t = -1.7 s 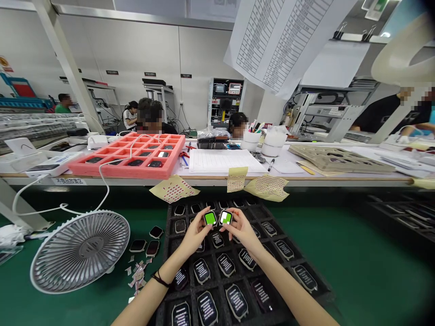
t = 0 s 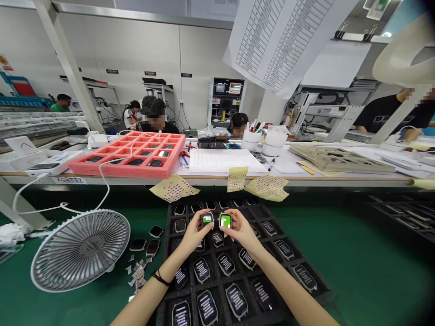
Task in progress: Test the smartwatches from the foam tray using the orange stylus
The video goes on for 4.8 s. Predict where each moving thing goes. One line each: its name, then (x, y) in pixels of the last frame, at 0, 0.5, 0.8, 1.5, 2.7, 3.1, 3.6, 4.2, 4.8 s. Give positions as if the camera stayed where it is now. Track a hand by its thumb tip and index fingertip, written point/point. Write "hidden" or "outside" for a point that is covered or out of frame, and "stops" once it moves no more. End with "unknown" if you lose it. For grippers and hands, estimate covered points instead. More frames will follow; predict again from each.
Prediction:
silver smartwatch: (207, 220) (205, 219) (204, 216) (215, 230) stops
silver smartwatch: (225, 221) (224, 220) (221, 219) (220, 229) stops
orange stylus: hidden hidden hidden (232, 216) (224, 217) (230, 219) (239, 221) (251, 224) (253, 228)
left hand: (213, 224)/(211, 211) (210, 219)/(210, 210) (204, 214)/(206, 207) (208, 237)/(222, 220) (218, 240)/(223, 222) (215, 239)/(224, 223) (216, 239)/(224, 222) (215, 238)/(218, 217) (213, 240)/(219, 220)
right hand: (221, 227)/(226, 216) (226, 219)/(226, 214) (223, 224)/(224, 213) (221, 222)/(215, 216) (221, 239)/(214, 223) (219, 232)/(215, 219) (229, 212)/(226, 218) (249, 214)/(239, 226) (239, 219)/(229, 231)

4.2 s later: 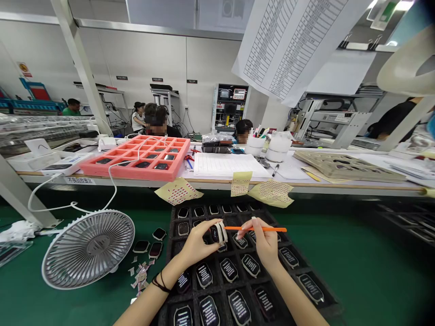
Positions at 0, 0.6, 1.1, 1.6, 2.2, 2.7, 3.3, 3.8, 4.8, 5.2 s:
silver smartwatch: (217, 234) (218, 235) (219, 235) (217, 233) (213, 231) (215, 224) stops
silver smartwatch: (224, 232) (224, 234) (225, 234) (223, 231) (222, 230) (230, 224) (230, 223) (231, 220) stops
orange stylus: (256, 229) (257, 233) (256, 237) (254, 237) (237, 233) (244, 231) (243, 230) (239, 216) (226, 234) (225, 235)
left hand: (219, 242)/(221, 221) (217, 244)/(223, 223) (219, 244)/(224, 223) (218, 242)/(221, 222) (225, 241)/(222, 220) (218, 232)/(215, 215) (215, 232)/(213, 217) (219, 226)/(216, 217) (196, 257)/(203, 242) (199, 253)/(203, 237)
right hand: (254, 219)/(244, 230) (243, 224)/(233, 235) (240, 228)/(230, 239) (243, 224)/(235, 231) (223, 232)/(235, 235) (229, 226)/(241, 231) (229, 224)/(240, 230) (235, 217)/(237, 218) (220, 233)/(221, 235) (217, 235)/(223, 239)

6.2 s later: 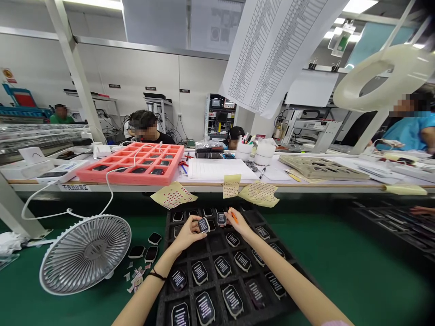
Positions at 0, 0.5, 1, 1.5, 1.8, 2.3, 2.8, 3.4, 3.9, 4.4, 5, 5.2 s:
silver smartwatch: (221, 218) (217, 220) (215, 223) (215, 224) (216, 228) (215, 225) (216, 225) (216, 225) (216, 226) (215, 223) (216, 224) (218, 224)
orange stylus: (233, 216) (237, 223) (232, 225) (231, 226) (231, 227) (231, 226) (231, 226) (232, 226) (232, 226) (229, 228) (231, 226) (231, 225)
left hand: (208, 235)/(201, 222) (206, 229)/(203, 218) (203, 224)/(204, 219) (205, 227)/(204, 220) (206, 226)/(207, 224) (207, 227)/(206, 224) (203, 224)/(206, 223) stops
right hand: (224, 211)/(231, 217) (223, 215)/(228, 223) (219, 222)/(229, 225) (217, 227)/(228, 227) (220, 222)/(227, 228) (218, 224)/(227, 228) (219, 224)/(228, 228) (222, 222)/(228, 228) (220, 223)/(228, 228) (216, 229)/(227, 227) (219, 224)/(228, 227) (220, 222)/(229, 226)

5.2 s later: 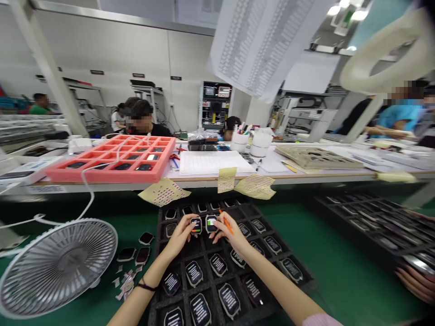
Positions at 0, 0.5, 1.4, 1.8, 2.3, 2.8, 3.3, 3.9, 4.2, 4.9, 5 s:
left hand: (196, 222)/(198, 217) (198, 223)/(198, 216) (197, 225)/(197, 217) (196, 223)/(198, 219) (201, 229)/(198, 218) (197, 223)/(198, 226) (199, 226)/(199, 220) (199, 228)/(198, 217) (198, 225)/(198, 220) (200, 230)/(197, 219) (200, 229)/(197, 220)
right hand: (214, 221)/(224, 224) (215, 220)/(224, 223) (214, 221)/(223, 225) (212, 224)/(223, 226) (209, 231)/(221, 225) (214, 221)/(225, 226) (213, 222)/(226, 226) (210, 230)/(222, 225) (216, 218)/(223, 225) (210, 229)/(222, 225) (213, 224)/(224, 224)

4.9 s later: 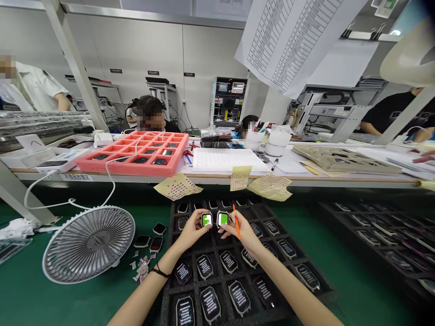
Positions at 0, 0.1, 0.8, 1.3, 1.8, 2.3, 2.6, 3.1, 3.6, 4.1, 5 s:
silver smartwatch: (207, 220) (206, 220) (208, 219) (207, 220) (205, 224) (206, 220) (213, 227) (212, 228) (215, 232) (216, 234) (211, 225)
silver smartwatch: (222, 219) (226, 220) (227, 218) (226, 217) (225, 218) (224, 220) (222, 227) (218, 226) (222, 232) (222, 234) (217, 224)
orange stylus: (237, 222) (239, 221) (239, 221) (238, 221) (237, 221) (235, 222) (233, 224) (227, 228) (233, 227) (231, 227) (248, 230)
left hand: (212, 225)/(209, 214) (211, 224)/(208, 215) (211, 223)/(209, 214) (209, 219)/(208, 213) (208, 217)/(207, 217) (212, 225)/(209, 214) (217, 234)/(217, 219) (211, 235)/(218, 220) (222, 241)/(221, 223) (222, 243)/(223, 225) (217, 233)/(215, 215)
right hand: (223, 225)/(234, 222) (225, 220)/(237, 222) (223, 223)/(237, 220) (222, 226)/(236, 220) (222, 226)/(235, 221) (222, 222)/(233, 222) (221, 221)/(228, 224) (214, 232)/(224, 231) (222, 234)/(232, 230) (219, 239)/(230, 229) (245, 217)/(227, 230)

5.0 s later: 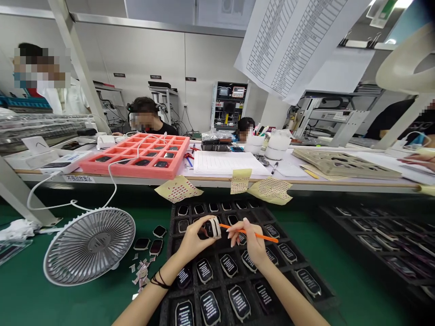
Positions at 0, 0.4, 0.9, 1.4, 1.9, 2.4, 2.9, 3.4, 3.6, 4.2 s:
silver smartwatch: (211, 228) (211, 229) (213, 230) (213, 230) (213, 230) (214, 230) (213, 230) (214, 231) (219, 229) (249, 209)
silver smartwatch: (217, 227) (217, 228) (219, 230) (219, 229) (219, 230) (220, 229) (219, 230) (220, 230) (225, 228) (254, 210)
orange stylus: (249, 233) (248, 234) (251, 236) (249, 237) (247, 235) (252, 233) (251, 233) (255, 231) (256, 224) (271, 208)
left hand: (217, 236)/(216, 218) (216, 238)/(214, 219) (216, 238)/(216, 219) (215, 238)/(217, 220) (214, 238)/(216, 220) (217, 239)/(217, 220) (217, 239)/(216, 220) (217, 239)/(217, 221) (223, 237)/(224, 219) (258, 220)/(248, 209)
right hand: (246, 220)/(228, 233) (243, 220)/(226, 234) (244, 223)/(227, 235) (242, 223)/(225, 237) (242, 222)/(225, 237) (247, 218)/(232, 236) (246, 218)/(232, 236) (251, 216)/(237, 234) (243, 217)/(245, 225) (261, 203)/(269, 208)

